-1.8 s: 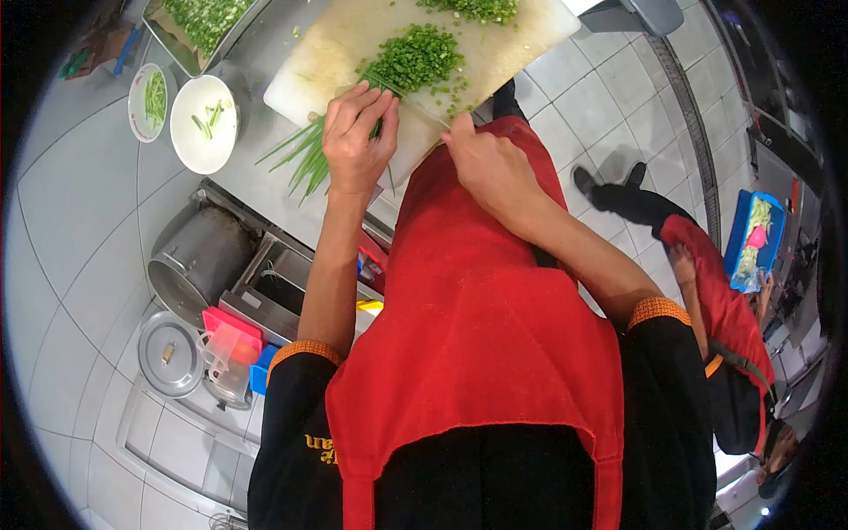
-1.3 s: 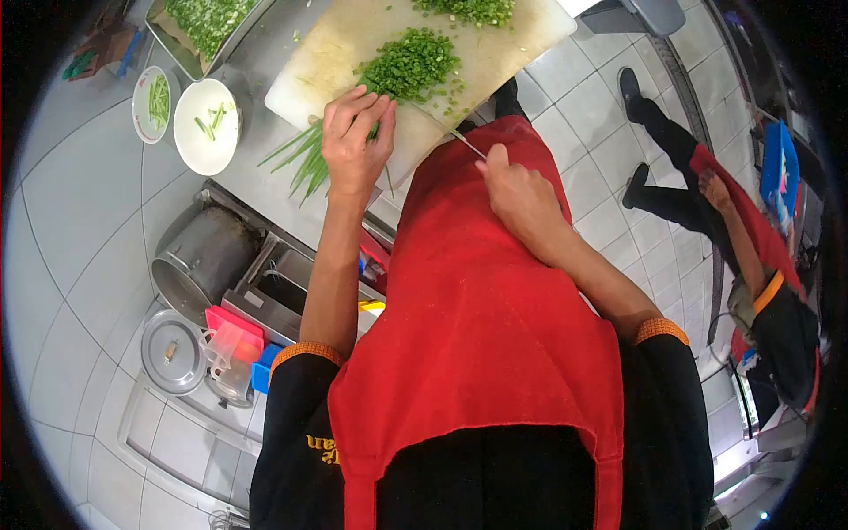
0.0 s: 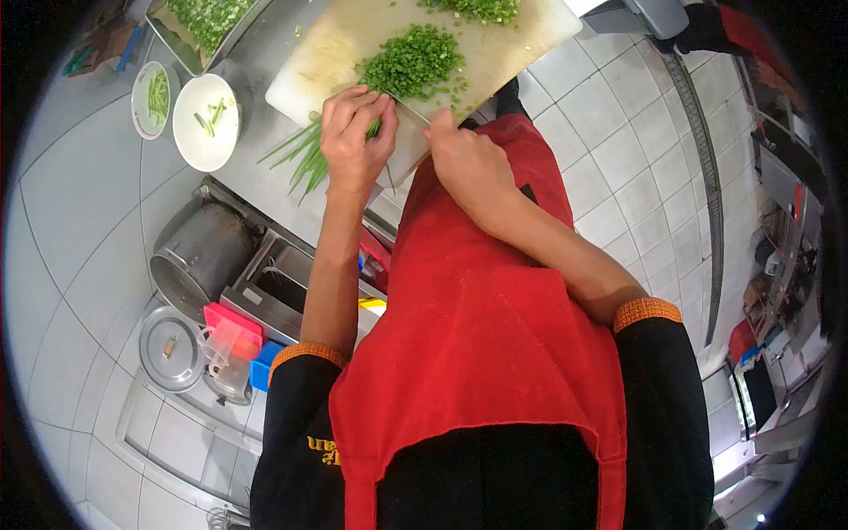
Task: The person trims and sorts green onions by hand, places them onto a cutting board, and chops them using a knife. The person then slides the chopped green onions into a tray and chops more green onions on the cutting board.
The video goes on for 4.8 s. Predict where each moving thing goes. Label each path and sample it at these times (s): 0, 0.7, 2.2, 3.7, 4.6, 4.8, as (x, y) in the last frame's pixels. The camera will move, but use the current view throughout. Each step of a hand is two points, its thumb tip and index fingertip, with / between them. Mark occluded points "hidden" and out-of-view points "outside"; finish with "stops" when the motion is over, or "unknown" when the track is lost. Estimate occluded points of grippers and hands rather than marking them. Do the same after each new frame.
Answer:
white-handled kitchen knife: (413, 113) (464, 128) (479, 35) outside outside hidden
white plastic cutting board: (423, 56) (423, 56) (423, 56) (412, 42) (376, 41) outside
bunch of green onion stalks: (322, 142) (320, 152) (332, 149) (319, 209) (293, 241) (181, 199)
left hand: (386, 104)/(387, 102) (380, 118)/(377, 111) (386, 126)/(326, 103) (261, 192)/(279, 188) (243, 219)/(263, 214) (133, 177)/(144, 165)
right hand: (426, 133)/(449, 134) (487, 162)/(510, 162) (523, 69)/(517, 54) (558, 26)/(572, 22) (608, 15)/(604, 7) unknown

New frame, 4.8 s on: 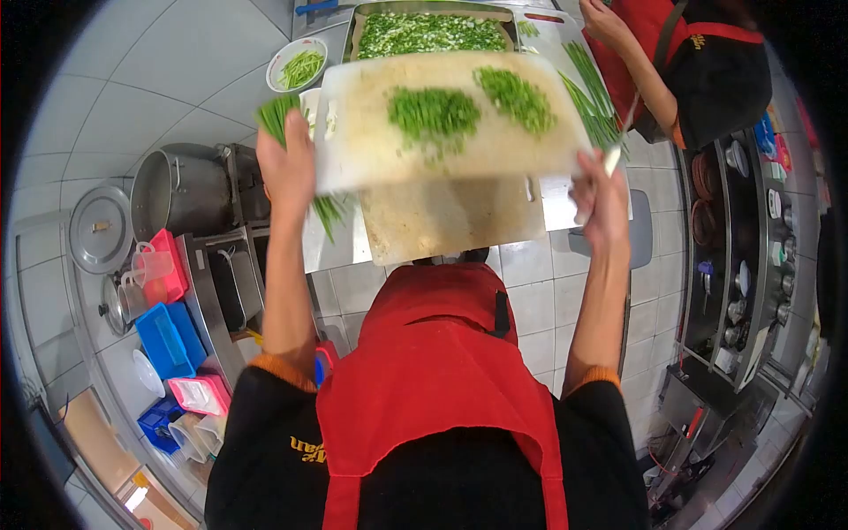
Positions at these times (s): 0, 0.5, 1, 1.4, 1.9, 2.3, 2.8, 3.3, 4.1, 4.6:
white-handled kitchen knife: (620, 138) (594, 85) (590, 206) (562, 234) (528, 203) (503, 213) (501, 220) (504, 231) (503, 227) (494, 225)
white plastic cutting board: (453, 122) (445, 76) (456, 170) (457, 195) stops
bunch of green onion stalks: (299, 159) (309, 101) (319, 191) (332, 226) (442, 192) (439, 200) (443, 207) (448, 208) (444, 207) (435, 208)
left hand: (295, 115)/(303, 116) (322, 47)/(312, 52) (327, 160)/(323, 154) (339, 217)/(338, 209) (461, 195)/(458, 177) (469, 197)/(473, 179) (476, 223)/(480, 184) (478, 232)/(478, 201) (473, 225)/(481, 207) (473, 227)/(478, 209)
right hand: (581, 153)/(585, 155) (564, 86)/(555, 86) (564, 215)/(560, 209) (542, 237)/(541, 237) (517, 226)/(527, 227) (490, 229)/(492, 231) (497, 237)/(502, 236) (500, 248)/(507, 244) stops

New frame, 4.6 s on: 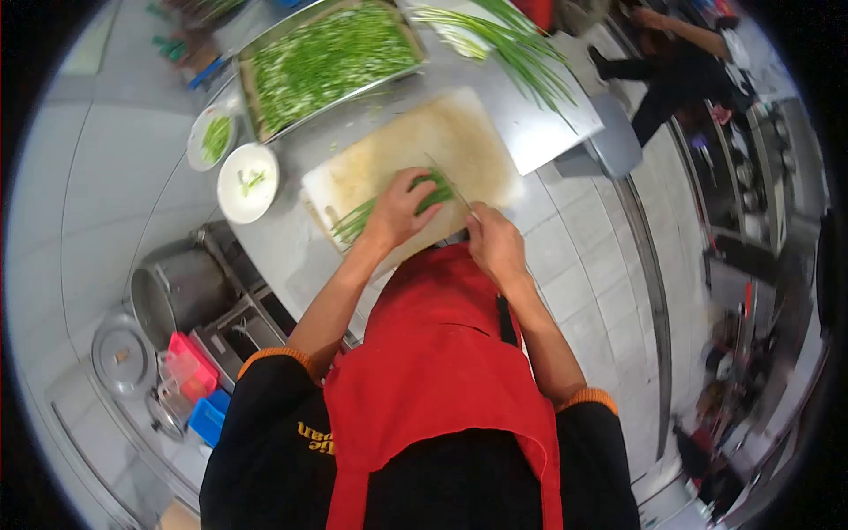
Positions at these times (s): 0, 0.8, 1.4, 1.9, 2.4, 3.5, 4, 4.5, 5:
white-handled kitchen knife: (458, 195) (475, 188) (464, 208) (458, 195) (457, 196) (464, 209) (457, 204) (465, 210) (456, 202)
right hand: (474, 218)/(475, 208) (478, 209)/(487, 198) (471, 232)/(473, 219) (466, 217)/(476, 220) (470, 219)/(478, 217) (474, 233)/(480, 230) (469, 227)/(474, 221) (477, 236)/(483, 232) (469, 225)/(475, 223)

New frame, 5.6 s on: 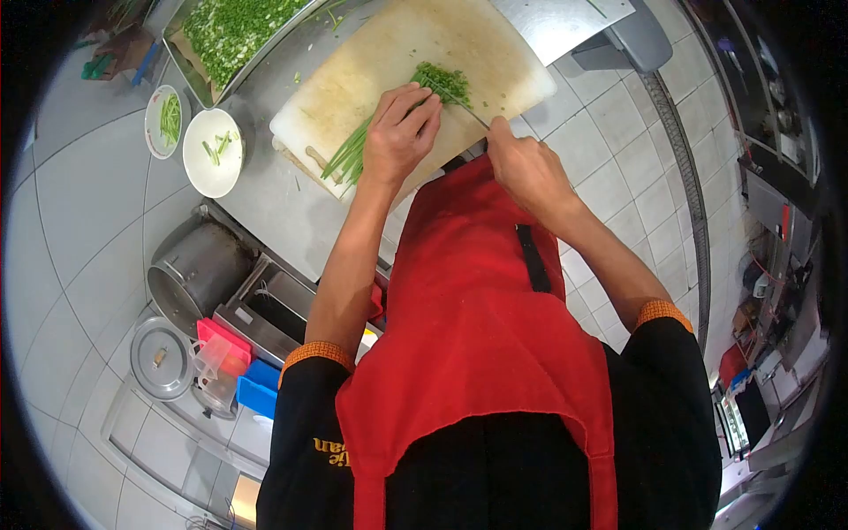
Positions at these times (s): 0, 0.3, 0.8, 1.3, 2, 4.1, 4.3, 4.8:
white-handled kitchen knife: (474, 117) (459, 106) (491, 139) (503, 135) (512, 121) hidden hidden (628, 59)
bunch of green onion stalks: (367, 139) (366, 140) (367, 139) (383, 122) (400, 121) hidden hidden hidden
left hand: (435, 107)/(436, 101) (435, 108)/(434, 101) (434, 105)/(435, 101) (418, 97)/(417, 88) (429, 102)/(427, 93) unknown
right hand: (497, 146)/(505, 140) (482, 136)/(489, 130) (514, 172)/(519, 167) (511, 168)/(516, 153) (514, 159)/(525, 135) unknown

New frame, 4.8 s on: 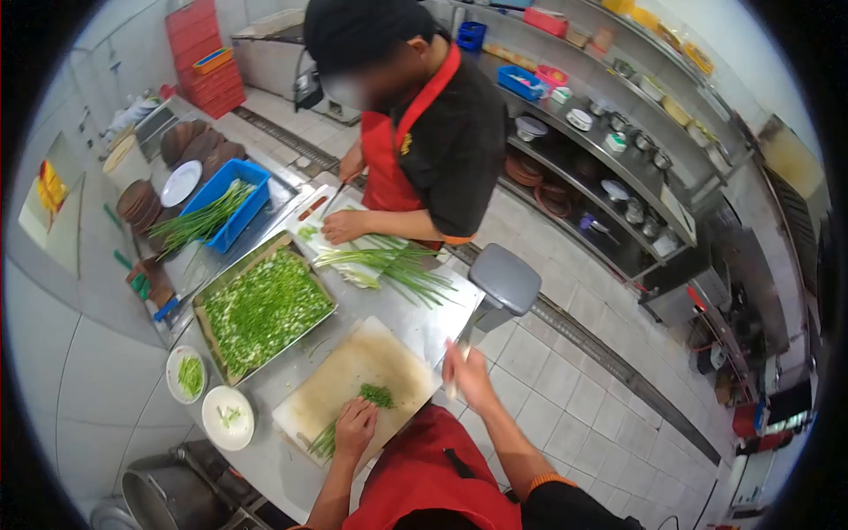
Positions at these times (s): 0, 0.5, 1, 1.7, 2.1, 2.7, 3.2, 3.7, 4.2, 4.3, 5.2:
white-handled kitchen knife: (464, 351) (564, 149) (581, 110) (565, 114) (409, 393) (387, 412) (381, 410) (406, 428) (383, 421) (378, 418) (382, 425)
right hand: (449, 338)/(446, 356) (564, 123)/(547, 129) (582, 90)/(565, 96) (582, 87)/(564, 93) (405, 400)/(417, 408) (399, 426)/(407, 424) (394, 423)/(402, 422) (421, 444)/(427, 442) (399, 436)/(405, 434) (392, 431)/(400, 429) (397, 437)/(403, 435)

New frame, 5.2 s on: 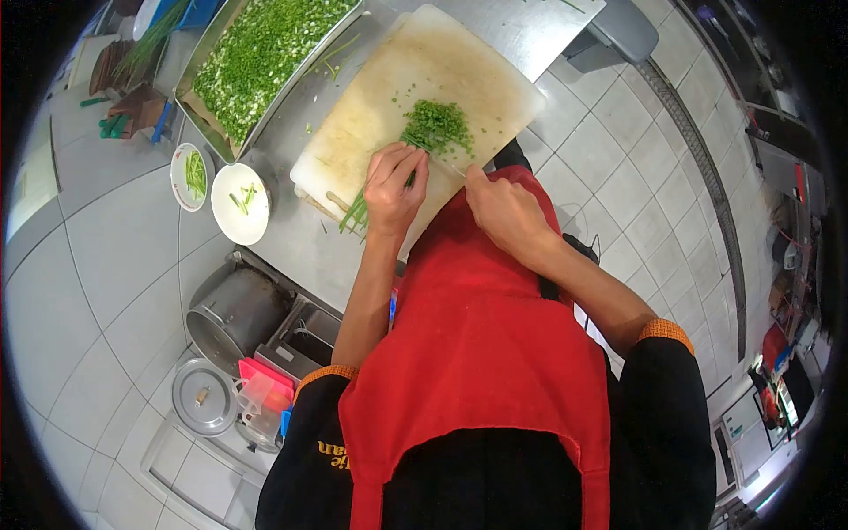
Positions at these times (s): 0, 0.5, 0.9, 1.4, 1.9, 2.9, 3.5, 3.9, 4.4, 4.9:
white-handled kitchen knife: (450, 168) (472, 182) (448, 171) (446, 171) (469, 186) (444, 187) (459, 185) (460, 174) (462, 169) (469, 165)
left hand: (421, 157)/(421, 153) (423, 160)/(421, 154) (425, 168)/(422, 157) (419, 164)/(420, 159) (420, 165)/(420, 160) (412, 177)/(411, 172) (414, 180)/(412, 180) stops
right hand: (473, 189)/(482, 185) (497, 210)/(506, 209) (472, 194)/(482, 192) (468, 193)/(477, 191) (491, 210)/(502, 209) (468, 207)/(486, 207) (478, 208)/(494, 205) (477, 194)/(495, 193) (480, 189)/(497, 188) (481, 185)/(498, 185)

